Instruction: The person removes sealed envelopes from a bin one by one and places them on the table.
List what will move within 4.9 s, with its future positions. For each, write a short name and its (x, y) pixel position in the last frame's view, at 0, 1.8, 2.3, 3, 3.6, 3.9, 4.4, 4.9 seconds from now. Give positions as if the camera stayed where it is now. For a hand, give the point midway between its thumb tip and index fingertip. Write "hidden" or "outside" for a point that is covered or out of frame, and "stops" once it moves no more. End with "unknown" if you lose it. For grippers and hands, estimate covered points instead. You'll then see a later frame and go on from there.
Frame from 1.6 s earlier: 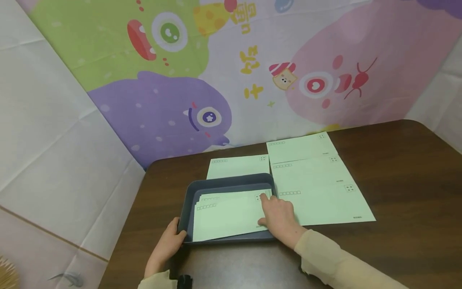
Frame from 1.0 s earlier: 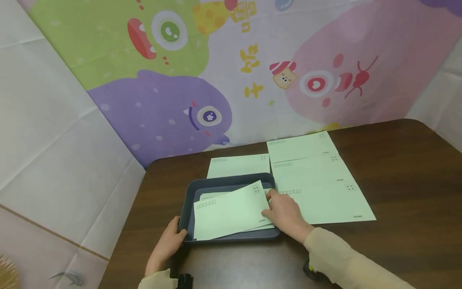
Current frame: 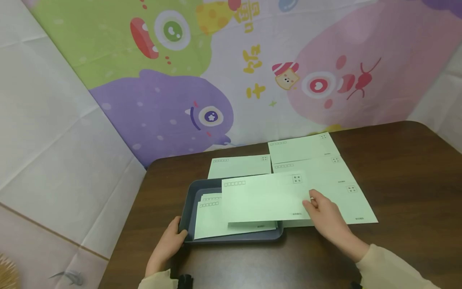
pale green envelope: (266, 197) (341, 243) (340, 245) (342, 240) stops
pale green envelope: (220, 222) (220, 222) (220, 222) (220, 222) (220, 222) (220, 222) (236, 214) (235, 214)
right hand: (301, 200) (381, 242) (378, 244) (313, 225) (261, 215) (261, 213) (256, 214) (259, 211)

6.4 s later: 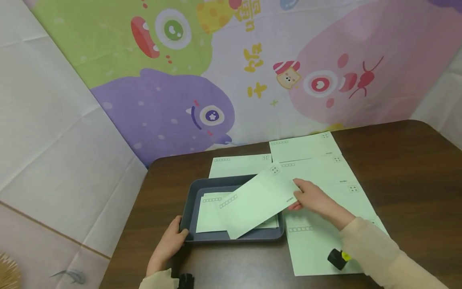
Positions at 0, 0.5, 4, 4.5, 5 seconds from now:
pale green envelope: (258, 201) (277, 191) hidden hidden (375, 140)
right hand: (286, 185) (306, 175) unknown

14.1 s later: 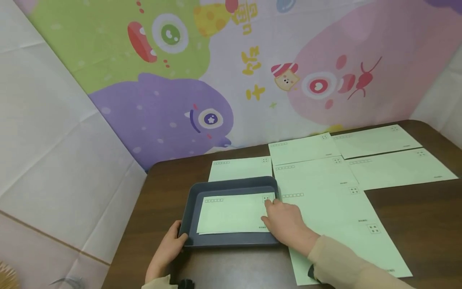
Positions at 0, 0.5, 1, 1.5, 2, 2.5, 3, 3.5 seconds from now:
pale green envelope: (238, 213) (238, 213) (235, 218) (235, 217) (234, 218) (233, 218) (239, 211) (256, 199)
right hand: (262, 210) (260, 217) (261, 212) (259, 214) (259, 213) (259, 204) (266, 195) (292, 189)

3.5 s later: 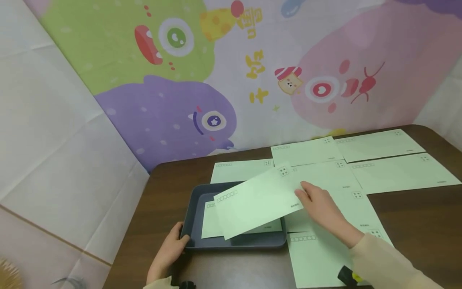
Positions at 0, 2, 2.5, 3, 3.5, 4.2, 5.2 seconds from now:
pale green envelope: (258, 201) hidden hidden (424, 206) stops
pale green envelope: (214, 222) (214, 222) (214, 222) (214, 222) (214, 222) (214, 222) (238, 221)

